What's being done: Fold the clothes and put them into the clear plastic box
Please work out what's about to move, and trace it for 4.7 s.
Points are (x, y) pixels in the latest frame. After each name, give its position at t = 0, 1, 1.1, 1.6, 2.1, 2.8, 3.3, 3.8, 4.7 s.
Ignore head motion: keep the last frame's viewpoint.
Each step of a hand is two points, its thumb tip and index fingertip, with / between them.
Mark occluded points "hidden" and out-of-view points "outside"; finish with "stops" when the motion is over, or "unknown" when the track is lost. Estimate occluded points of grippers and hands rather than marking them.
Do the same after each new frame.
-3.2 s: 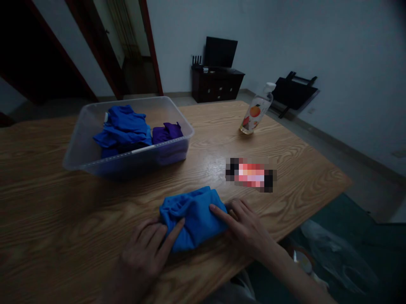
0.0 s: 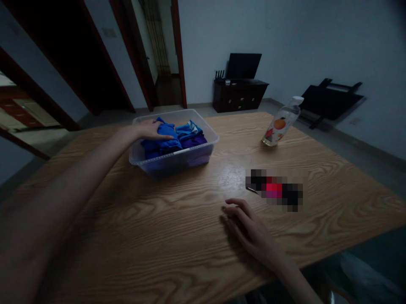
blue shirt with white print: (162, 135) hidden hidden (214, 227) (213, 221) (214, 231) (209, 234) (205, 239) (198, 257)
right hand: (231, 220)/(223, 213) (233, 220)/(226, 211) (235, 217)/(230, 195) (231, 225)/(235, 194) (240, 230)/(238, 205) (246, 211)/(244, 197) (226, 241)/(224, 205) (231, 249)/(227, 212) (247, 287)/(233, 260)

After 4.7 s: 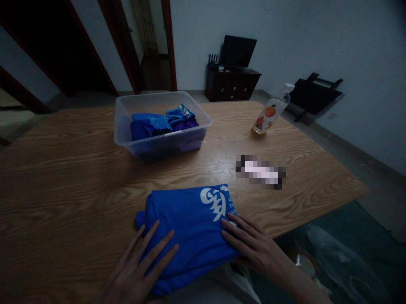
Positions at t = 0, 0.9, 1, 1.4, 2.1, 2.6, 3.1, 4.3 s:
blue shirt with white print: (189, 235) (186, 215) (186, 212) (186, 211) stops
left hand: (162, 286)/(176, 250) (153, 205)/(153, 199) (152, 200)/(153, 195) (179, 230)/(177, 202) (150, 210)/(168, 183) (151, 190)/(166, 179) unknown
right hand: (233, 256)/(222, 234) (226, 201)/(223, 195) (222, 197)/(222, 189) (210, 229)/(202, 204) (212, 235)/(206, 221) (205, 257)/(201, 236) (203, 249)/(197, 234) (202, 267)/(193, 231)

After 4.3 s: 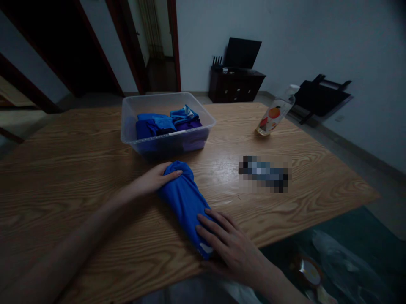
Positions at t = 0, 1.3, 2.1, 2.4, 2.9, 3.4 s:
blue shirt with white print: (187, 207) (188, 208) (190, 194) (192, 191) (197, 178) (197, 171)
left hand: (184, 171)/(183, 173) (201, 163)/(195, 171) (202, 175)/(200, 176) (194, 156)/(199, 174) (202, 177)/(206, 157) (196, 177)/(193, 156)
right hand: (203, 266)/(195, 229) (192, 240)/(181, 230) (192, 185)/(190, 175) (191, 179)/(191, 172) (198, 177)/(204, 154) (197, 187)/(197, 162)

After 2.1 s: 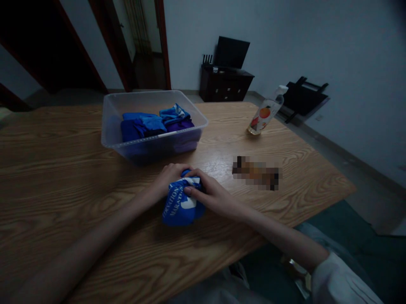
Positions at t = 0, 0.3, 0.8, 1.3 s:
blue shirt with white print: (183, 199) (185, 196) (190, 182) (190, 174)
left hand: (195, 177)/(193, 178) (186, 158)/(192, 177) (196, 181)/(199, 159) (189, 181)/(186, 158)
right hand: (185, 191)/(183, 180) (184, 183)/(184, 175) (191, 181)/(197, 155) (191, 192)/(190, 164)

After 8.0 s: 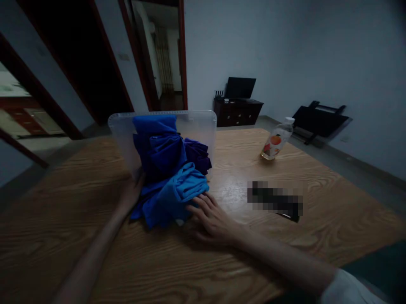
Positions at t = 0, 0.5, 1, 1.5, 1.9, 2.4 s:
blue shirt with white print: (155, 127) (155, 127) (155, 127) (161, 123) (158, 125) (157, 142)
clear plastic box: (165, 145) (151, 141) (156, 139) (164, 136) stops
dark navy garment: (162, 156) (162, 156) (162, 156) (162, 156) (162, 156) (169, 171)
right hand: (189, 232)/(183, 206) (196, 236)/(203, 239) (197, 245)/(200, 245) (197, 243)/(200, 243) (198, 241)/(200, 242) (198, 240)/(201, 241)

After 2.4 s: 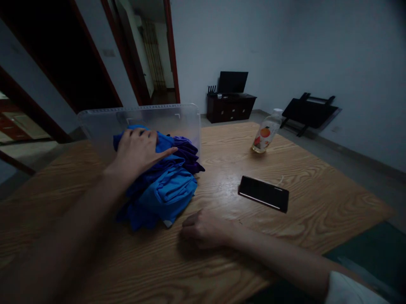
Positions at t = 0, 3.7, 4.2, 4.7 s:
blue shirt with white print: (143, 142) (113, 188) stops
clear plastic box: (143, 135) (201, 125) hidden hidden
dark navy garment: (155, 171) (161, 191) stops
left hand: (172, 146)/(158, 139) (165, 169)/(171, 166) stops
right hand: (190, 239)/(192, 240) (226, 115)/(228, 117) unknown

